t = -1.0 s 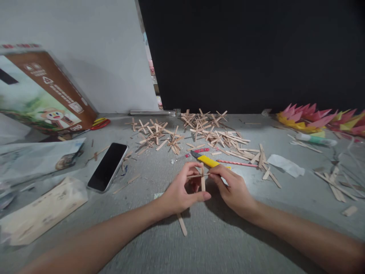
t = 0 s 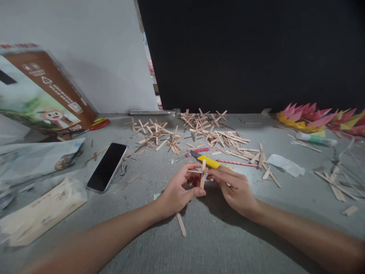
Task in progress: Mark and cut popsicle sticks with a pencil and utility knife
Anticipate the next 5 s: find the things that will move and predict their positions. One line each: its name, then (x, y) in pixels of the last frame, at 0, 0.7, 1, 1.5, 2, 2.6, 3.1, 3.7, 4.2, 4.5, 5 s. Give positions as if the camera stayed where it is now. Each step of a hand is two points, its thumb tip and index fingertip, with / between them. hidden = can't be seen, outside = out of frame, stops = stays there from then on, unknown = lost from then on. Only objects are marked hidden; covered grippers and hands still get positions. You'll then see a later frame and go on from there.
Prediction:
left hand: (208, 192)/(201, 168) (207, 187)/(197, 163) (208, 181)/(203, 169) (206, 176)/(202, 177) (206, 178)/(200, 164) (204, 181)/(201, 169) (203, 179)/(199, 173) (201, 176)/(200, 172) (206, 181)/(200, 173) (204, 177)/(198, 169) (203, 175)/(195, 166)
right hand: (218, 176)/(204, 173) (212, 178)/(204, 173) (211, 177)/(206, 173) (209, 177)/(204, 175) (213, 173)/(210, 175) (212, 177)/(209, 174) (211, 175)/(208, 174) (210, 177)/(210, 183) (209, 177)/(210, 184) (209, 178)/(206, 175) (208, 179)/(206, 176)

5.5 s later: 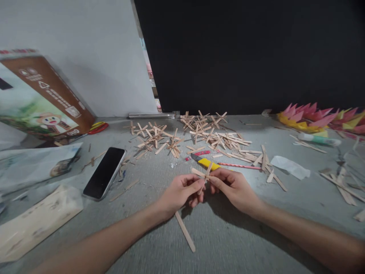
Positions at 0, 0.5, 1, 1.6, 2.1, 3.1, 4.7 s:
left hand: (208, 179)/(205, 190) (209, 182)/(206, 194) (210, 190)/(207, 176) (203, 181)/(205, 179) (204, 181)/(204, 180) (204, 184)/(205, 183) (185, 174)/(183, 156)
right hand: (209, 177)/(209, 185) (209, 180)/(210, 189) (209, 176)/(210, 184) (207, 179)/(211, 190) (207, 180)/(212, 192) (206, 182)/(211, 194) (209, 171)/(209, 179)

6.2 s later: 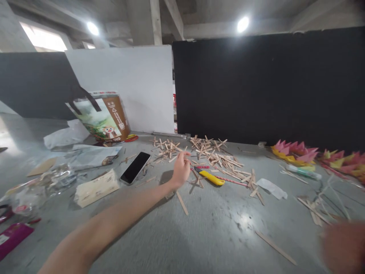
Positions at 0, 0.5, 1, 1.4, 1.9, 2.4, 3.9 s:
short popsicle stick piece: hidden hidden hidden hidden hidden (225, 154) (222, 215)
left hand: (188, 161)/(189, 155) (208, 156)/(204, 143) (200, 152)/(205, 144) (206, 193)/(216, 179) (200, 194)/(216, 184) (198, 194)/(213, 185) (202, 212)/(209, 205)

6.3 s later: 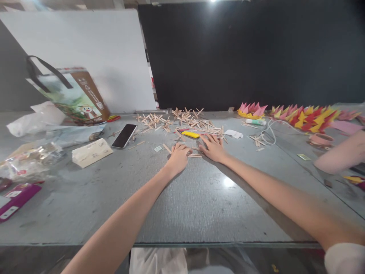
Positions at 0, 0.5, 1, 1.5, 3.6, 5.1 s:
pink pencil: hidden hidden (208, 140) (213, 126) hidden (218, 150)
left hand: (186, 154)/(192, 155) (189, 156)/(193, 156) (191, 157)/(197, 150) (192, 157)/(196, 154) (191, 157)/(196, 153) (195, 161)/(194, 155)
right hand: (200, 145)/(200, 135) (210, 141)/(212, 136) (212, 141)/(213, 142) (219, 137)/(212, 134) unknown

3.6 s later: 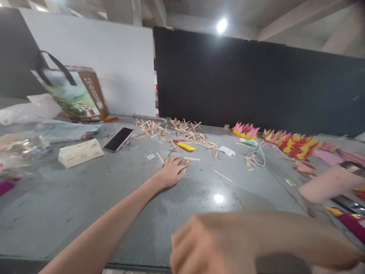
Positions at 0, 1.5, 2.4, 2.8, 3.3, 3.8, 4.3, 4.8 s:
left hand: (185, 169)/(190, 165) (189, 174)/(188, 167) (190, 178)/(190, 164) (190, 179)/(190, 164) (190, 180)/(190, 164) (190, 179)/(190, 164) (191, 178)/(190, 164) (189, 175)/(190, 162)

